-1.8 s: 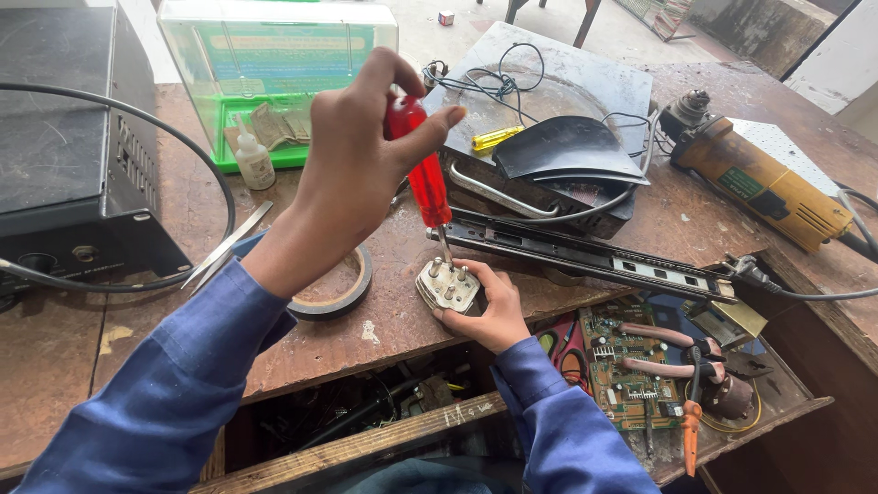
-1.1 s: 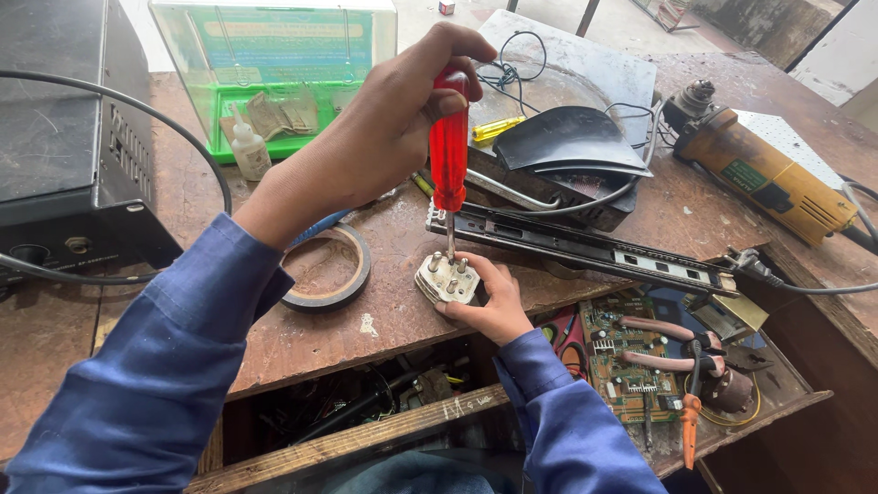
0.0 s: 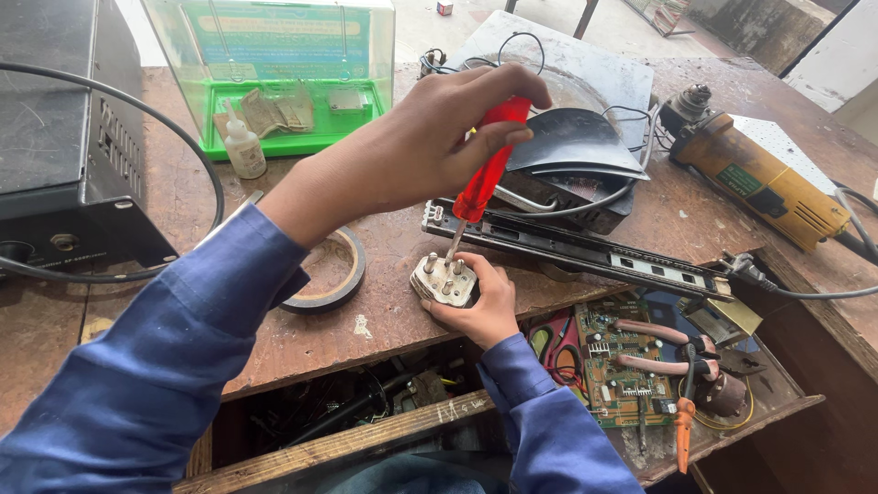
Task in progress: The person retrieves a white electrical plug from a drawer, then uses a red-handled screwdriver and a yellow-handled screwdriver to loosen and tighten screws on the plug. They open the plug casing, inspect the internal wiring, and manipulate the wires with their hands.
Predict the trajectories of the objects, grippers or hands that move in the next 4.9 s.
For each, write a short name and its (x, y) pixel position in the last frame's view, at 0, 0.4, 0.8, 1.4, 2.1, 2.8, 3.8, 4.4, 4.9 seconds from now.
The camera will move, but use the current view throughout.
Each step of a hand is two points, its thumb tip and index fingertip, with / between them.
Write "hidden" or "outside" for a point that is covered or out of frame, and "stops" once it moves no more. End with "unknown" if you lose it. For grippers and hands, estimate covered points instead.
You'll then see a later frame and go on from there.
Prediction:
red-handled screwdriver: (483, 181) (469, 171) (467, 165) (481, 181) (467, 194) (481, 192) (470, 196) (477, 180) (481, 181)
left hand: (527, 137)/(537, 102) (521, 131)/(502, 83) (512, 135)/(485, 67) (524, 124)/(512, 68) (504, 102)/(483, 77) (528, 128)/(531, 53) (493, 129)/(519, 63) (522, 138)/(516, 73) (530, 135)/(507, 81)

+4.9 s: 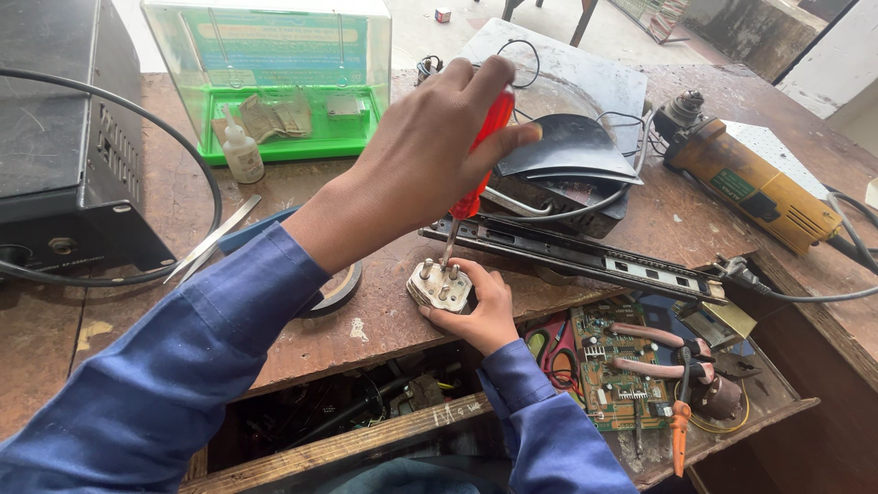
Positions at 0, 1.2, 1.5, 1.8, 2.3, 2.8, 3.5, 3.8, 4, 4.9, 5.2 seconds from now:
red-handled screwdriver: (475, 185) (473, 189) (487, 155) (482, 152) (482, 154) (470, 158) (455, 181) (462, 189) (457, 201) (321, 183) (321, 209)
left hand: (522, 140)/(500, 87) (525, 138)/(490, 86) (518, 149)/(511, 76) (526, 139)/(511, 80) (529, 146)/(524, 71) (513, 139)/(508, 77) (512, 130)/(471, 82) (517, 151)/(485, 92) (514, 135)/(495, 80) (292, 118)/(258, 120) (274, 173)/(250, 170)

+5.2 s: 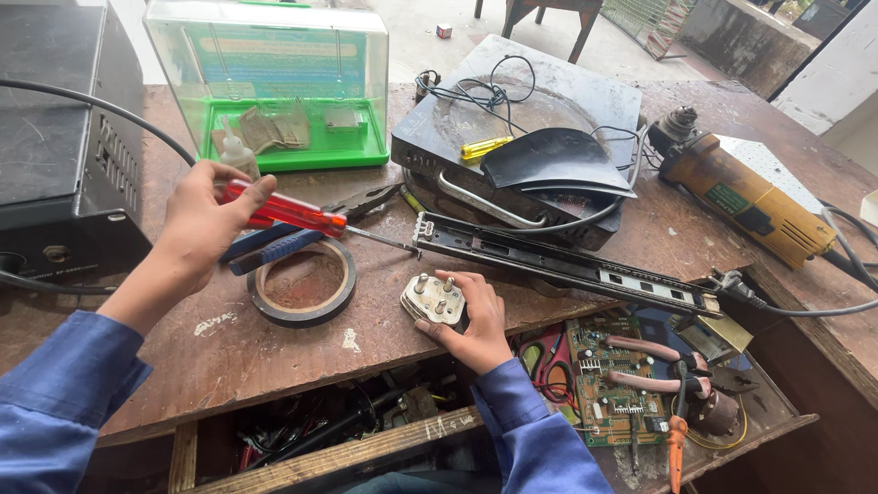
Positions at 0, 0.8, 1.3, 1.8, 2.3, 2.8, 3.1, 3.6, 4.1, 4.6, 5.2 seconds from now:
red-handled screwdriver: (316, 220) (318, 221) (310, 218) (293, 210) stops
white plug base with pins: (434, 299) (434, 300) (435, 299) (435, 299) (439, 305) (456, 291) (472, 288) (475, 287) (449, 295) stops
white plug cover: (413, 309) (413, 308) (413, 308) (413, 307) (417, 316) (421, 303) (420, 291) (421, 293) (408, 292) stops
left hand: (270, 183)/(247, 180) (263, 195)/(251, 188) (256, 184)/(244, 179) (255, 166)/(193, 137) (414, 334)/(419, 255) (420, 328)/(414, 248) (414, 320)/(408, 247) (415, 318)/(410, 251) (401, 274)/(415, 240) (407, 228)/(434, 204) (410, 221)/(435, 205)
right hand: (420, 327)/(439, 276) (420, 327)/(440, 277) (421, 327)/(441, 277) (422, 329)/(440, 277) (431, 336)/(442, 278) (443, 317)/(459, 267) (454, 314)/(473, 263) (456, 309)/(478, 264) (436, 322)/(452, 275) (432, 322)/(449, 273) (430, 324)/(450, 266)

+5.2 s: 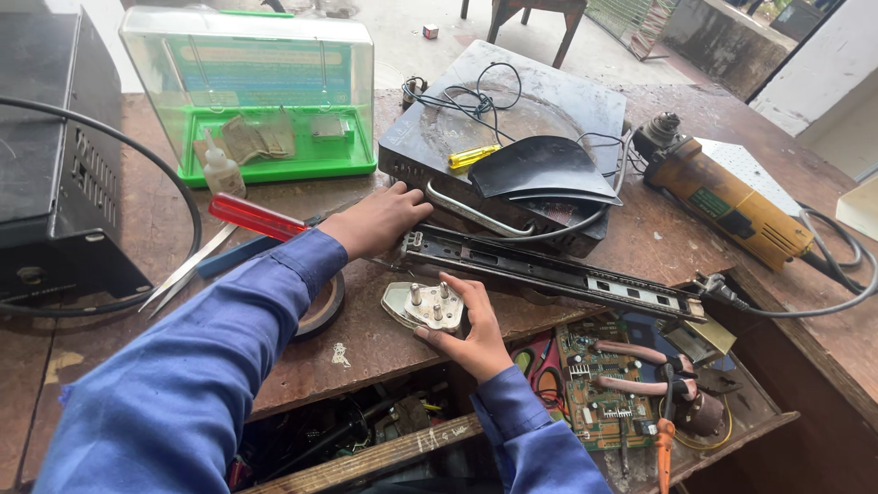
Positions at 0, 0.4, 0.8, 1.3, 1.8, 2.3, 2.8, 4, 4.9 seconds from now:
slim olive-green tester screwdriver: hidden hidden (389, 233) (404, 180) (416, 244) (416, 242) (415, 245) (425, 246) (425, 249)
left hand: (398, 231)/(423, 215) (389, 227)/(417, 215) (382, 217)/(405, 211) (408, 194)/(391, 167) (414, 246)/(416, 193) (416, 244)/(414, 192) (414, 241)/(409, 188) (436, 236)/(421, 209) (427, 247)/(424, 229)

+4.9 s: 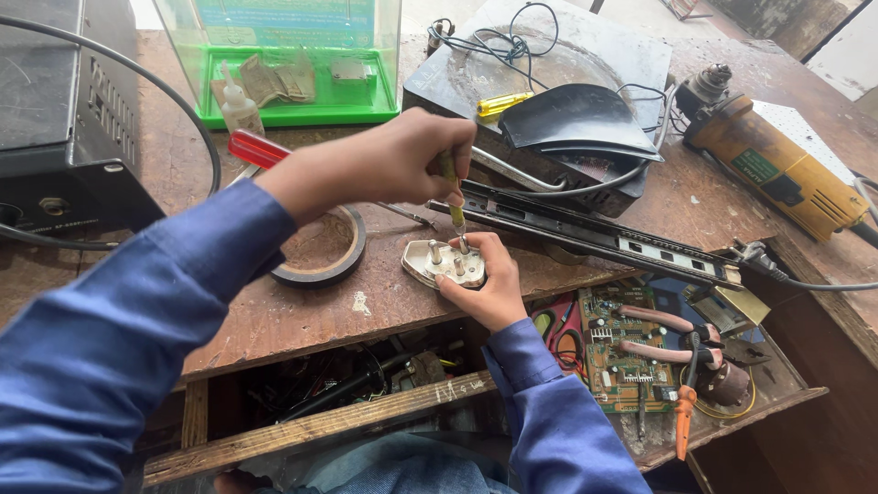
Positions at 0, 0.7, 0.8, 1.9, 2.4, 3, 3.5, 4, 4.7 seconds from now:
slim olive-green tester screwdriver: (453, 195) (463, 212) (461, 212) (465, 220) (467, 225) (450, 176) (334, 238) (356, 269) (328, 224)
left hand: (455, 193)/(453, 173) (449, 207)/(447, 208) (446, 201)/(445, 209) (447, 207)/(454, 215) (448, 210)/(450, 207) (419, 175)/(422, 163) (296, 286)/(309, 244) (330, 298)/(330, 262) (319, 242)/(318, 220)

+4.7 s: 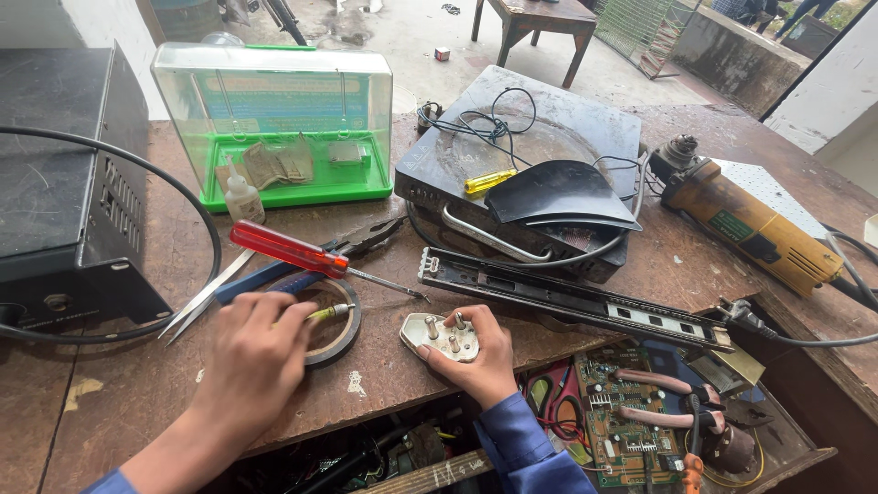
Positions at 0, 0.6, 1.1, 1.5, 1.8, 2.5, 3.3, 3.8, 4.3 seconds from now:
slim olive-green tester screwdriver: (324, 314) hidden hidden hidden (250, 344) (250, 344) hidden hidden hidden
yellow-handled screwdriver: (490, 181) (494, 181) (454, 169) (418, 238) (426, 275) (433, 276) (454, 284) (447, 285) (450, 279)
left hand: (315, 327)/(314, 305) (473, 196)/(487, 172) (428, 159)/(440, 141) (389, 211)/(413, 195) (393, 256)/(423, 237) (404, 252)/(428, 238) (459, 282)/(454, 266) (460, 282)/(441, 264) (476, 272)/(447, 247)
right hand: (423, 350)/(451, 325) (426, 354)/(452, 324) (426, 354)/(452, 325) (427, 356)/(448, 304) (429, 356)/(448, 309) (428, 356)/(447, 312) (430, 357)/(450, 325) stops

